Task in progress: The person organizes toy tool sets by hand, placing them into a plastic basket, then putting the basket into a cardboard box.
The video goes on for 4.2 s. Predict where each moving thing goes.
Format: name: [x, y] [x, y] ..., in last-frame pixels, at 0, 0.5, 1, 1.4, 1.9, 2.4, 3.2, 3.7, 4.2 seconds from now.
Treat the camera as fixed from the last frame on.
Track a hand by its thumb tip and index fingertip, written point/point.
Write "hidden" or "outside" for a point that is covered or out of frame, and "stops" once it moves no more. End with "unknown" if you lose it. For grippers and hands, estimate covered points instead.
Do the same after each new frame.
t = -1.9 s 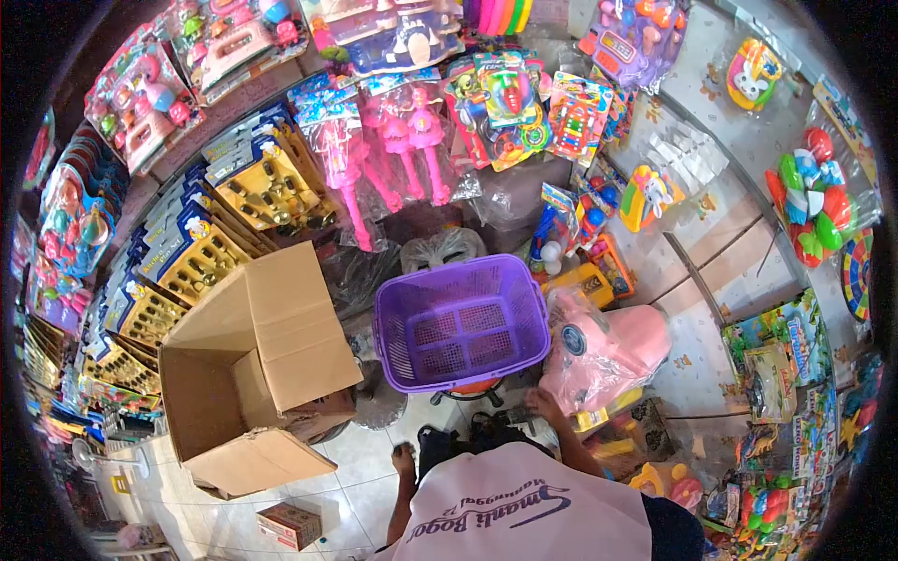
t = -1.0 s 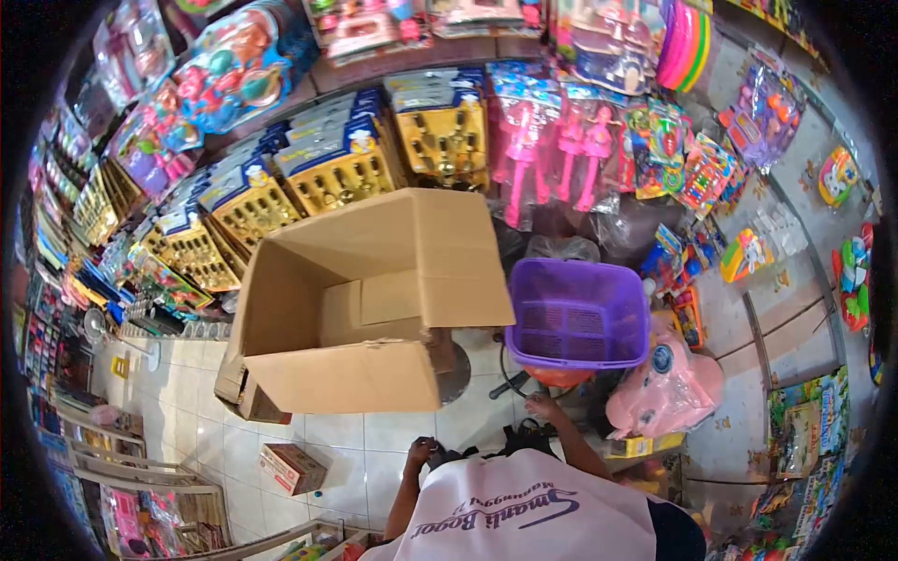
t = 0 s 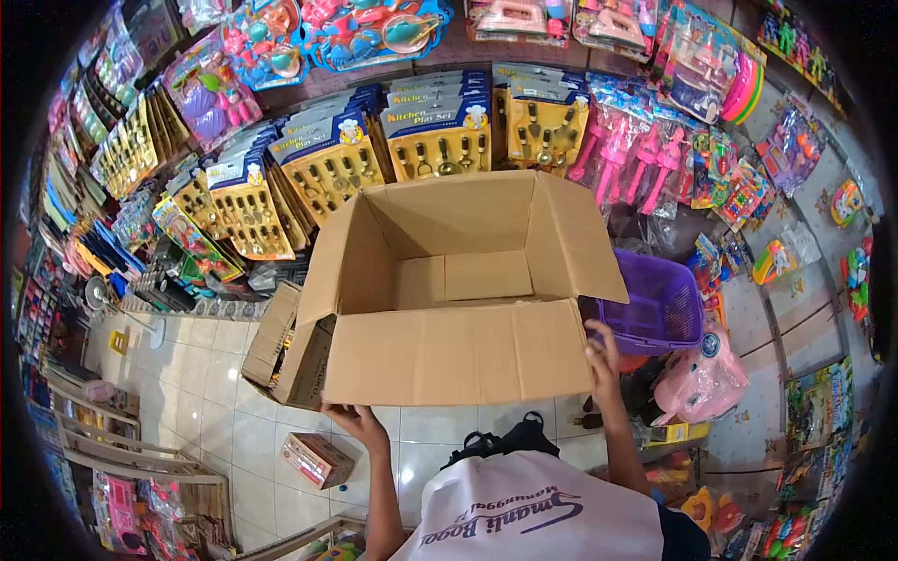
large empty cardboard box with red tape: [456, 288] [459, 263] [463, 259] [465, 262] [468, 252] [449, 252] [453, 276] [454, 288] [456, 285]
left hand: [359, 395]/[333, 389] [403, 299]/[367, 273] [417, 298]/[407, 281] [478, 312]/[466, 293] [480, 309]/[467, 291] [490, 276]/[486, 238] [369, 189]/[368, 185] [361, 194]/[364, 196] [356, 198]/[354, 191]
right hand: [589, 347]/[588, 326] [564, 292]/[568, 274] [603, 278]/[614, 265] [628, 270]/[639, 260] [630, 238]/[635, 215] [531, 286]/[534, 249] [518, 166]/[525, 164] [511, 168]/[509, 170] [511, 168]/[517, 154]

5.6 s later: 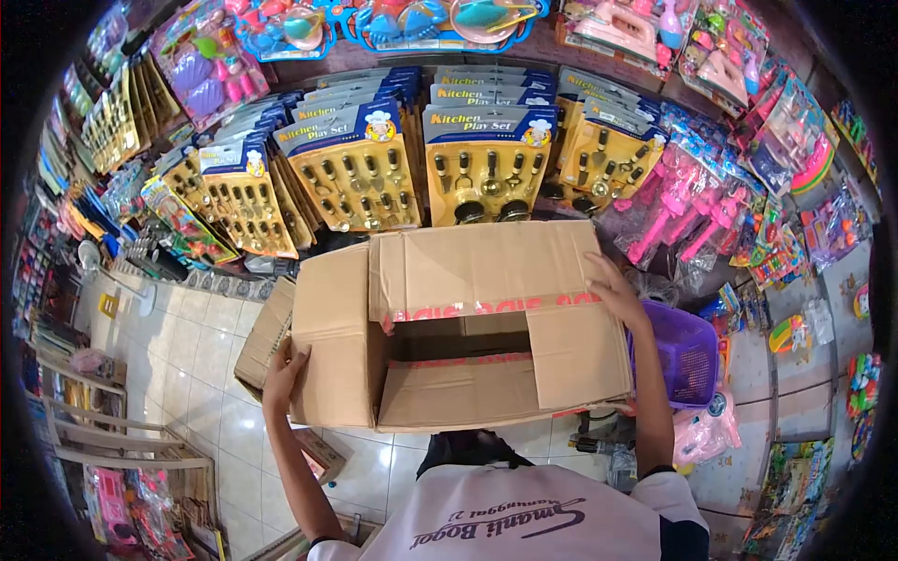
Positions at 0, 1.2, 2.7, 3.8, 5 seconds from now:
large empty cardboard box with red tape: [460, 327] [492, 326] [363, 428] [304, 503] [274, 469]
left hand: [307, 349]/[298, 336] [376, 373]/[364, 336] [297, 531]/[291, 503] [275, 556]/[269, 551] [241, 494]/[234, 497]
right hand: [591, 283]/[588, 256] [618, 342]/[611, 316] [494, 398]/[477, 389] [314, 473]/[314, 456] [286, 452]/[290, 439]

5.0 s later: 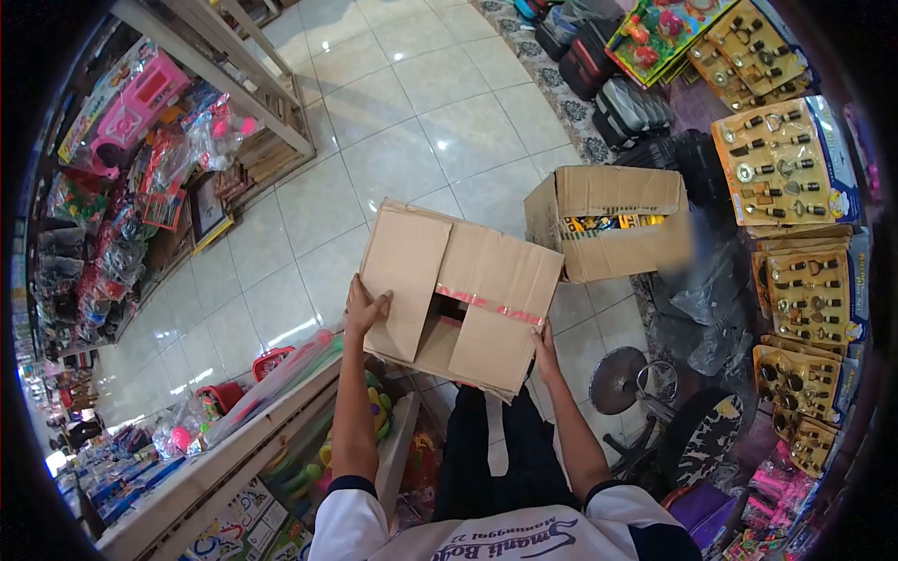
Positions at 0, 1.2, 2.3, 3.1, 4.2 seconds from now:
large empty cardboard box with red tape: [456, 299] [429, 292] stops
left hand: [389, 294]/[356, 274] [404, 365]/[382, 356] [537, 379]/[527, 374] [588, 303]/[581, 303] [560, 223]/[549, 231]
right hand: [532, 329]/[540, 313] [505, 340]/[519, 332] [629, 395]/[624, 392] [668, 315]/[665, 315] [682, 227]/[684, 230]

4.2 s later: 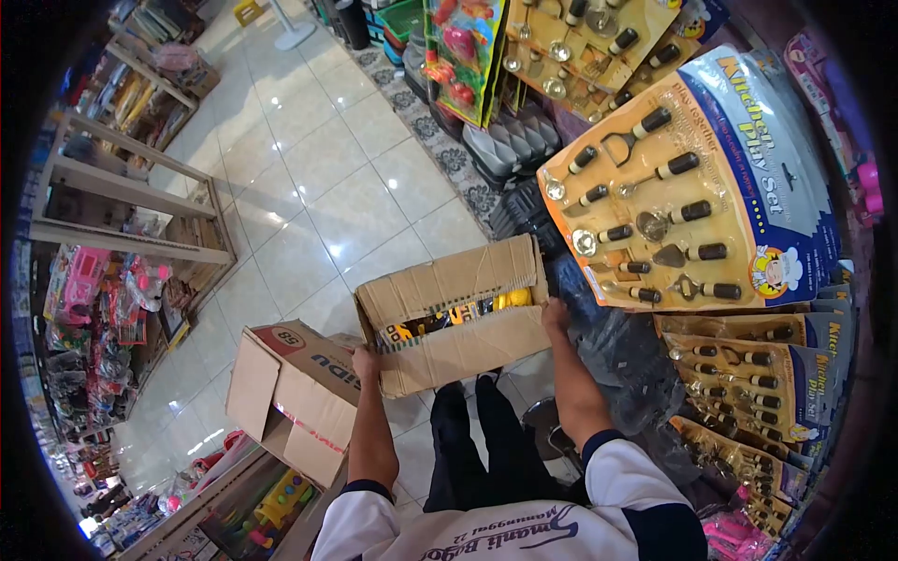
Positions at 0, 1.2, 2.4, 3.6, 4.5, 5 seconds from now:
cardboard box of toy tool sets: [455, 316] [466, 383] outside [646, 553] outside outside
left hand: [373, 342]/[369, 347] [341, 368]/[337, 371] outside [650, 526]/[652, 497] [651, 556]/[650, 537] outside
right hand: [543, 301]/[550, 302] [570, 441]/[572, 448] outside outside outside outside

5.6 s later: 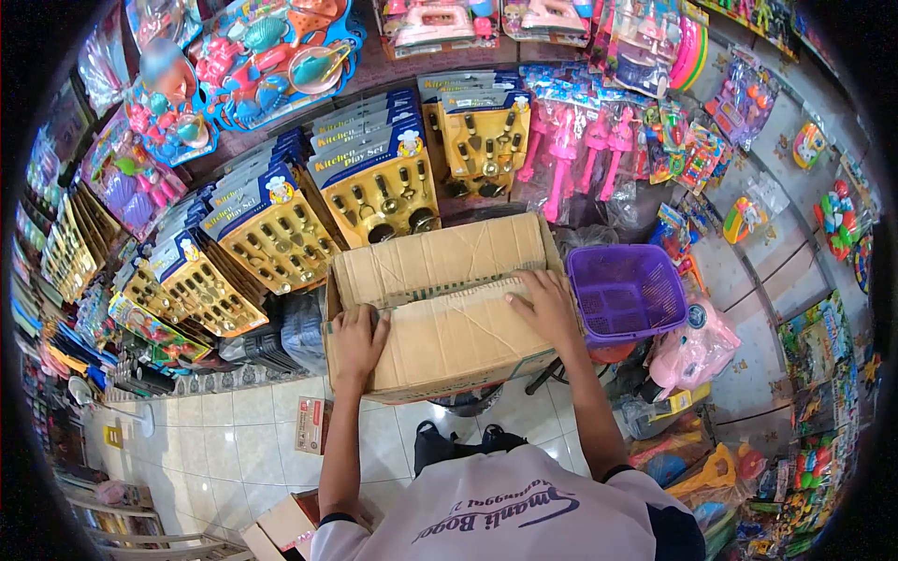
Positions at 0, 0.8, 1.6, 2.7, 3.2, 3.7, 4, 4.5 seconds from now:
cardboard box of toy tool sets: [446, 304] [428, 356] [440, 362] [436, 346] [432, 317] [440, 298] [433, 280] [425, 251]
left hand: [386, 319]/[372, 317] [363, 438]/[366, 421] [382, 460]/[388, 431] [387, 397]/[377, 381] [387, 367]/[377, 349] [394, 293]/[404, 251] [384, 289]/[396, 253] [375, 196]/[367, 169]
right hand: [515, 299]/[520, 275] [561, 408]/[568, 394] [537, 442]/[547, 432] [497, 383]/[513, 366] [491, 353]/[504, 325] [480, 298]/[474, 252] [484, 284]/[480, 245] [476, 184]/[473, 152]

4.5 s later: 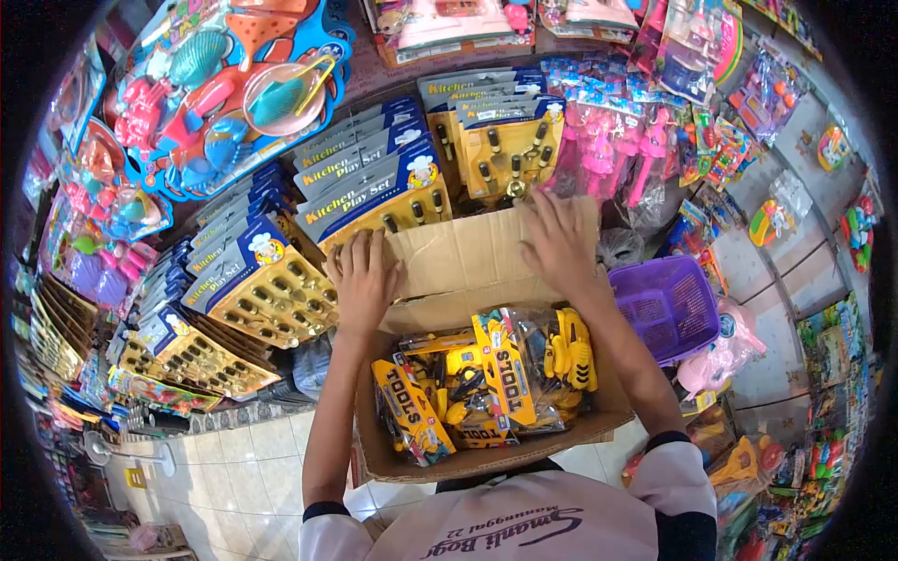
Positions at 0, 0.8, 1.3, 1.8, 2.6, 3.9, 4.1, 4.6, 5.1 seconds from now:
cardboard box of toy tool sets: [484, 358] [487, 370] stops
bagged yellow toy tool set: [537, 360] [537, 360] [537, 360] [540, 364] [553, 359] [538, 354] [505, 350] [423, 385] [328, 410]
left hand: [395, 264]/[380, 231] [427, 298]/[415, 299] [428, 298]/[416, 291] [498, 352]/[477, 337] [523, 343]/[530, 327] [486, 387]/[492, 335] [475, 380]/[456, 334] [376, 380]/[384, 369] [270, 413]/[280, 397]
right hand: [527, 243]/[524, 201] [504, 292]/[512, 278] [514, 291]/[513, 275] [531, 347]/[530, 300] [570, 329]/[568, 287] [596, 283]/[587, 292] [564, 302]/[551, 312] [464, 347]/[462, 322] [431, 418]/[435, 382]

